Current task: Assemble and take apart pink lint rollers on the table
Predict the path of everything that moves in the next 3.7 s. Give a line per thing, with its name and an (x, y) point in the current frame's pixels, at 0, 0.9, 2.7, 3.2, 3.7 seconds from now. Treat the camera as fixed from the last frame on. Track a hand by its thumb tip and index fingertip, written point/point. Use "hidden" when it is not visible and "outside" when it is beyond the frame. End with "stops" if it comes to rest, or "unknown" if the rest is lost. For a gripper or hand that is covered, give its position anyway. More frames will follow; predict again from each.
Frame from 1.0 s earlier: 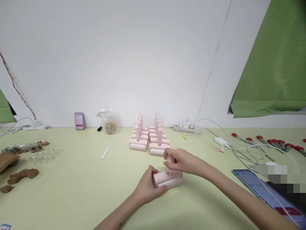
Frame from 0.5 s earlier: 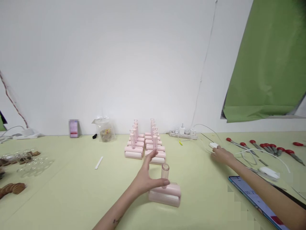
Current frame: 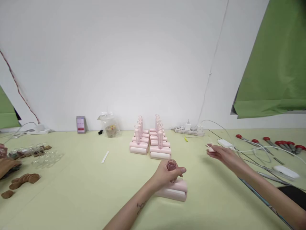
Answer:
pink heart-shaped handle cap: (210, 148) (171, 155) (172, 155) (170, 151) (171, 154)
left hand: (185, 168)/(177, 175) (182, 173)/(180, 162) (165, 157)/(174, 172) unknown
right hand: (209, 146)/(205, 148) (167, 159)/(169, 167) (160, 160)/(152, 157) (162, 167)/(159, 173) (164, 163)/(159, 154)

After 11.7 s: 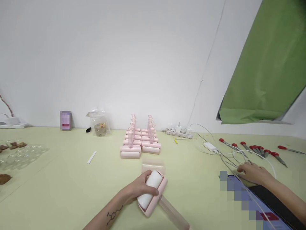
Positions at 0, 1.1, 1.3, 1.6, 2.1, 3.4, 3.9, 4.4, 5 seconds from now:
pink lint roller frame: (157, 196) (156, 192) (156, 192) (159, 195) (172, 197) (187, 190) stops
white adhesive roll: (150, 189) (149, 186) (150, 187) (152, 189) (164, 189) (130, 149) (91, 153) (143, 159) (150, 166)
clear pink handle tube: (172, 211) (171, 199) (171, 201) (173, 204) (185, 206) (213, 202) stops
thin metal pry tool: hidden (166, 176) (167, 176) (167, 178) (176, 177) (157, 165) (110, 169) (163, 156) (162, 158)
left hand: (159, 195)/(159, 179) (156, 183)/(157, 173) (157, 183)/(158, 173) (159, 186)/(159, 175) (173, 184)/(168, 177) (135, 145)/(129, 144) (80, 141)/(81, 146) (146, 162)/(144, 153) (151, 170)/(153, 162)

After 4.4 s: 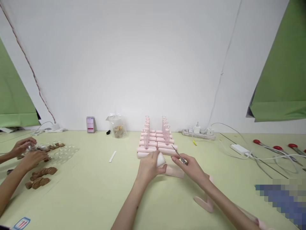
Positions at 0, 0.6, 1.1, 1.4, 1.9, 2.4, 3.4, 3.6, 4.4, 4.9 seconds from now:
pink lint roller frame: (207, 198) (207, 198) (207, 198) (207, 198) (207, 198) (210, 193) (164, 170) (166, 184) (153, 185) (153, 185)
white adhesive roll: (159, 160) (167, 167) (169, 171) (162, 163) (175, 168) (132, 166) (129, 166) stops
translucent pink roller cover: (175, 171) (175, 171) (175, 171) (175, 171) (180, 174) (135, 171) (131, 172) stops
clear pink handle tube: (246, 214) (246, 214) (246, 214) (246, 214) (246, 214) (227, 200) (194, 194) (195, 186) (182, 177) (179, 196)
pink heart-shaped handle cap: (264, 226) (264, 226) (264, 226) (264, 226) hidden hidden hidden hidden (184, 167) (194, 195)
thin metal pry tool: (180, 158) (179, 160) (177, 161) (182, 159) (210, 153) (215, 194) (202, 201) (190, 194) (194, 169) (188, 194)
left hand: (162, 163)/(159, 153) (168, 172)/(170, 163) (168, 174)/(170, 165) (164, 168)/(163, 156) (177, 174)/(179, 163) (137, 165)/(136, 152) (170, 171)/(168, 181) (168, 169)/(163, 174) (179, 178)/(180, 179) (179, 203)/(174, 198)
right hand: (172, 158)/(171, 160) (174, 166)/(171, 164) (177, 172)/(173, 166) (181, 163)/(178, 160) (205, 155)/(199, 155) (214, 195)/(221, 199) (192, 197)/(188, 195) (193, 183)/(183, 177) (193, 168)/(196, 177) (189, 185)/(199, 194)

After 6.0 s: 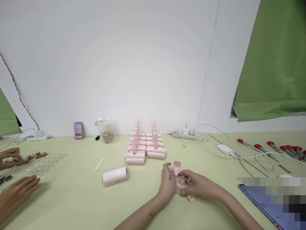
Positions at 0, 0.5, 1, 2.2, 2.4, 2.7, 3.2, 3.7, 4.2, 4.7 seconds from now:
pink lint roller frame: (177, 174) (199, 163) (196, 162) stops
clear pink handle tube: (175, 184) (192, 170) stops
thin metal pry tool: (182, 178) (207, 162) (205, 172) (177, 173) (178, 178) (171, 177) (171, 179) (169, 181) (167, 181) (151, 180)
pink lint roller frame with clear handle: (156, 150) (156, 150) (158, 152) (156, 181) (151, 174) (154, 182) (156, 187) (164, 201) (166, 206) (151, 208)
white adhesive roll: (156, 155) (156, 155) (160, 157) (148, 183) (143, 177) (148, 182) (150, 187) (156, 198) (157, 203) (142, 204)
translucent pink roller cover: (156, 158) (156, 158) (161, 160) (159, 173) (158, 178) stops
left hand: (173, 172)/(171, 166) (184, 162)/(184, 153) (156, 157)/(156, 146) (151, 164)/(158, 168) (149, 163)/(148, 163) (156, 172)/(153, 167) (159, 175)/(156, 172) (164, 187)/(162, 181) (165, 190)/(162, 182) (151, 187)/(146, 186)
right hand: (185, 191)/(180, 179) (202, 171)/(203, 170) (203, 176)/(206, 177) (169, 174)/(167, 169) (173, 180)/(178, 186) (168, 179)/(173, 191) (169, 177)/(166, 178) (175, 188)/(167, 176) (174, 188)/(166, 179) (156, 183)/(153, 181)

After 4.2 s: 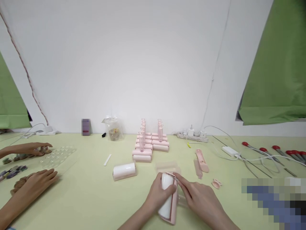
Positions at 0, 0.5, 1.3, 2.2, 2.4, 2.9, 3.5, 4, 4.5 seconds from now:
thin metal pry tool: (174, 177) (159, 175) (157, 177) (178, 169) (179, 171) (183, 170) (193, 143) (182, 152) (179, 151)
pink lint roller frame with clear handle: (175, 199) (160, 199) (153, 201) (152, 205) stops
white adhesive roll: (166, 195) (152, 195) (147, 182) (162, 164) (162, 165) (162, 167) (174, 158) stops
left hand: (173, 185)/(170, 178) (159, 181)/(154, 181) (153, 178)/(147, 177) (165, 167)/(163, 157) (165, 169)/(163, 158) (163, 170)/(163, 161) (181, 161)/(177, 152) (182, 162)/(177, 151) (179, 162)/(174, 150)
right hand: (182, 184)/(173, 176) (165, 178)/(161, 176) (160, 179)/(158, 180) (178, 169)/(176, 177) (178, 169)/(176, 177) (182, 168)/(182, 178) (195, 144)/(193, 143) (178, 153)/(177, 158) (180, 147)/(180, 155)

